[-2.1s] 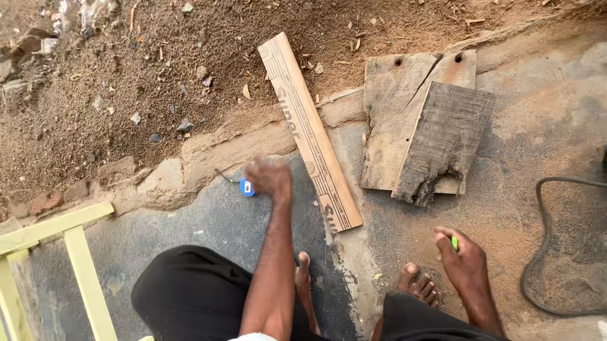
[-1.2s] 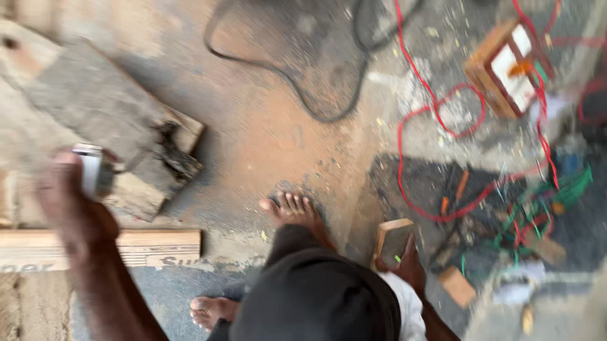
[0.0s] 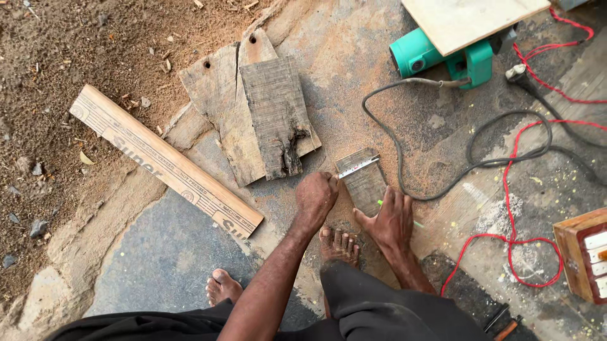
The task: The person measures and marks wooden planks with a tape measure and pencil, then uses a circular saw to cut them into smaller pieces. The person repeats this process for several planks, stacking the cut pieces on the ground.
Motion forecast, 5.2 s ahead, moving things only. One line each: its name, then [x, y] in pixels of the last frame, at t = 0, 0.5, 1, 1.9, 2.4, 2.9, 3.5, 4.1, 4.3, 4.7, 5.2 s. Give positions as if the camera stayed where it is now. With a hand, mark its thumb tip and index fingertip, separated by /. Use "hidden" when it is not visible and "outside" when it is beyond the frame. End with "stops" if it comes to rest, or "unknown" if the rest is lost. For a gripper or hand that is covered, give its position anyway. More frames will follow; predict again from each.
blue and white tape measure: [338, 176] [334, 166] [337, 168] [345, 193] [198, 134] [270, 109] [264, 109] [267, 109] [267, 108] [259, 108] [230, 121]
green pencil: [381, 203] [388, 190] [385, 190] [391, 205] [315, 209] [326, 116] [322, 109] [322, 105] [330, 105] [304, 40] [340, 119]
narrow weathered wood plank: [368, 189] [371, 178] [371, 178] [371, 178] [240, 212] [236, 228] stops
left hand: [336, 177]/[331, 185] [333, 168]/[326, 173] [334, 170]/[330, 177] [343, 197]/[338, 198] [200, 141]/[202, 144] [266, 108]/[269, 110] [261, 111]/[259, 110] [264, 112]/[263, 111] [263, 112]/[262, 112] [255, 111]/[256, 115] [229, 106]/[233, 108]
right hand: [355, 215]/[391, 188] [360, 202]/[396, 178] [356, 204]/[398, 178] [361, 215]/[401, 195] [264, 245]/[274, 211] [310, 124]/[320, 102] [358, 76]/[320, 105] [320, 104]/[322, 101] [320, 102]/[317, 96] [284, 57]/[290, 39] [321, 118]/[334, 106]

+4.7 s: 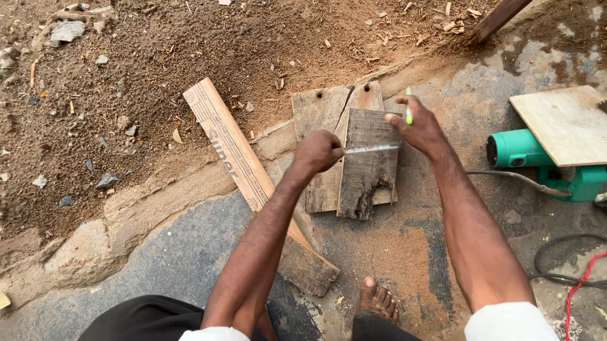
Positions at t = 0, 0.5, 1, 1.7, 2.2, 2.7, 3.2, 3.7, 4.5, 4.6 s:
blue and white tape measure: [345, 152] [319, 155] [309, 189] [337, 196] [334, 200] [418, 209] [388, 193] [427, 177] stops
green pencil: [409, 108] [420, 188] [393, 139] [409, 208] [417, 165] [465, 176] [409, 184] stops
dark gray plank with rotted knot: [370, 163] [358, 161] [350, 152] [382, 153] [378, 142] stops
left hand: [341, 153]/[339, 156] [325, 142]/[326, 145] [304, 166]/[311, 162] [337, 172]/[342, 173] [339, 176]/[339, 179] [401, 198]/[408, 197] [397, 180]/[418, 181] [401, 191]/[418, 184] [396, 195]/[414, 184] [396, 195]/[415, 185]
right hand: [385, 117]/[395, 103] [404, 181]/[416, 174] [371, 198]/[386, 150] [426, 179]/[398, 174] [400, 174]/[407, 165] [437, 196]/[465, 159] [397, 184]/[392, 181] stops

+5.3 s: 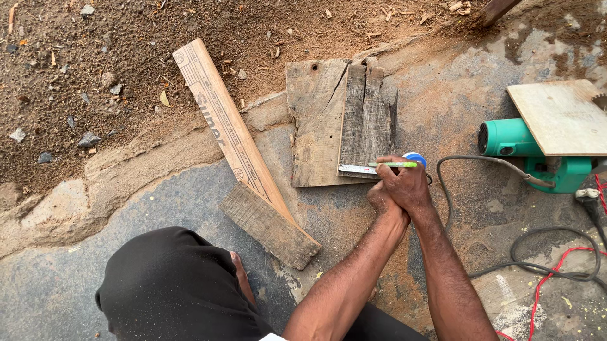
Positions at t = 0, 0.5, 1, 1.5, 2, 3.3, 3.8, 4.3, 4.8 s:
blue and white tape measure: [414, 160] [420, 119] [380, 120] [379, 120] [380, 120] [412, 172] [416, 159] stops
green pencil: [395, 165] [452, 142] [404, 107] [401, 105] [400, 105] [456, 166] [414, 170] [396, 164] [395, 163]
left hand: [385, 174]/[402, 168] [398, 120]/[405, 122] [390, 113]/[401, 115] [388, 117]/[398, 116] [386, 117]/[399, 117] [393, 172]/[400, 176] [391, 165]/[401, 171] [378, 165]/[396, 161] [379, 166]/[397, 166]
right hand: [382, 166]/[379, 166] [429, 142]/[427, 131] [391, 115]/[389, 113] [386, 117]/[384, 116] [386, 115]/[385, 116] [434, 164]/[431, 156] [400, 169]/[396, 166] [384, 167]/[381, 164] [383, 165]/[381, 163]

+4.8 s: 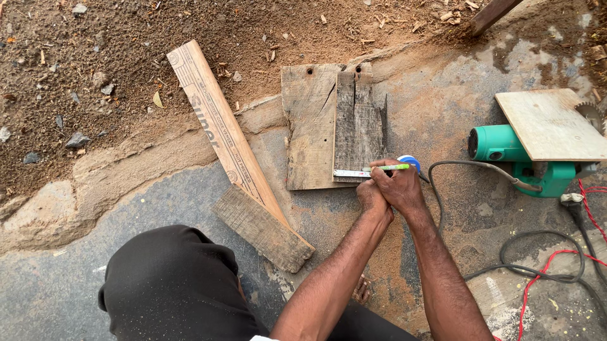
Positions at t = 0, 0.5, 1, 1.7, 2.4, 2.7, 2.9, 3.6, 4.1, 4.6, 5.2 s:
blue and white tape measure: [409, 164] [390, 176] [192, 139] [184, 219] stops
green pencil: [388, 168] [414, 165] [409, 217] [402, 274] stops
narrow weathered wood plank: [263, 228] [263, 228] [263, 228] [262, 228] [244, 232] [278, 190] [283, 177] [305, 213] [260, 192] stops
dark gray plank with rotted knot: [359, 128] [359, 128] [359, 128] [370, 125] stops
long plywood strip printed Super: [227, 138] [227, 138] [227, 138] [227, 138] [227, 138] [227, 138] [231, 146] [255, 122] [345, 112] stops
left hand: [372, 171]/[389, 171] [386, 169]/[394, 177] [171, 129]/[173, 128] [251, 160]/[201, 159] [239, 192]/[199, 172] [284, 154]/[259, 122] [255, 137]/[214, 131] [286, 145]/[229, 129] [364, 136]/[329, 106] [368, 134]/[344, 98] [366, 135]/[342, 100]
right hand: [375, 170]/[374, 167] [397, 162]/[391, 164] [399, 247]/[415, 239] [388, 147]/[395, 135] [410, 141]/[416, 136] [288, 232]/[301, 198] [301, 221]/[309, 196] [313, 218]/[309, 198] [360, 192]/[363, 182] stops

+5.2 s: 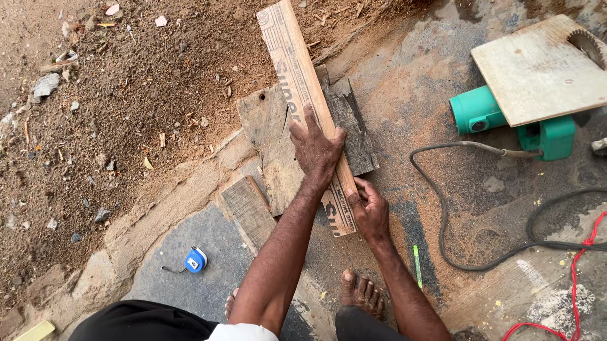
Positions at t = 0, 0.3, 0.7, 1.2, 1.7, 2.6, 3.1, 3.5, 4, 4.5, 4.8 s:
teal circular saw with plywood base: [525, 99] [525, 99] [525, 99] [525, 99] [525, 99] [581, 124] [430, 191] [420, 193] [416, 184] [411, 168] [409, 160]
left hand: [342, 132]/[305, 106] [338, 132]/[300, 108] [342, 130]/[308, 102] [342, 129]/[309, 105] [316, 121]/[308, 107] [330, 115]/[310, 98] [327, 117]/[310, 99] [328, 118]/[308, 99] stops
right hand: [351, 190]/[354, 179] [352, 189]/[355, 177] [352, 190]/[355, 179] [350, 190]/[354, 180] [353, 198]/[359, 187] [597, 126]/outside [432, 225]/[452, 186] [418, 225]/[438, 190] [417, 219]/[436, 182] [411, 201]/[430, 167] [406, 194]/[426, 160]

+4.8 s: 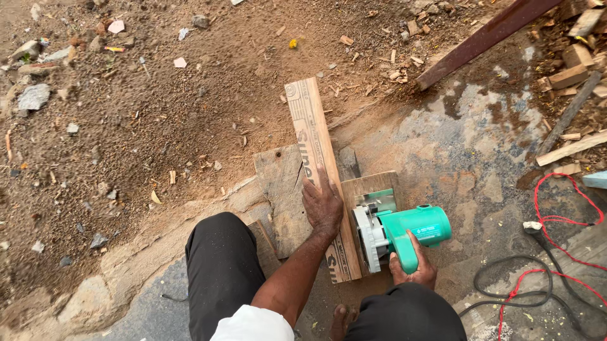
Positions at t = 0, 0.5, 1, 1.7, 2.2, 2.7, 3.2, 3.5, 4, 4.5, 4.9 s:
dark gray plank with rotted knot: [347, 164] [347, 164] [347, 164] [347, 164] [347, 164] [347, 164] [347, 164] [347, 164] [347, 164] [334, 164] [327, 178]
long plywood strip printed Super: [323, 180] [323, 180] [324, 184] [326, 190] [310, 189] [190, 218] [190, 233] stops
teal circular saw with plywood base: [395, 227] [390, 208] [370, 127] [470, 186] [484, 223] stops
thin wood offcut: hidden hidden [348, 198] [348, 198] [348, 198] [348, 198] [348, 198] [375, 205] [341, 230] [574, 95] hidden
left hand: [333, 184]/[318, 165] [334, 184]/[318, 165] [332, 179]/[319, 160] [340, 179]/[320, 162] [337, 178]/[307, 151] [212, 186]/[168, 175] [244, 184]/[226, 163] [291, 198]/[290, 176] [331, 208]/[327, 181] [299, 197]/[293, 180] [325, 219]/[318, 193]
right hand: [391, 256]/[408, 232] [389, 233]/[404, 208] [370, 138]/[387, 111] [524, 194]/[508, 185] [387, 192]/[395, 183] [310, 166]/[329, 154] [358, 199]/[375, 181] [375, 196]/[387, 178] [350, 239]/[342, 221] [330, 208]/[365, 195] [329, 236]/[339, 225]

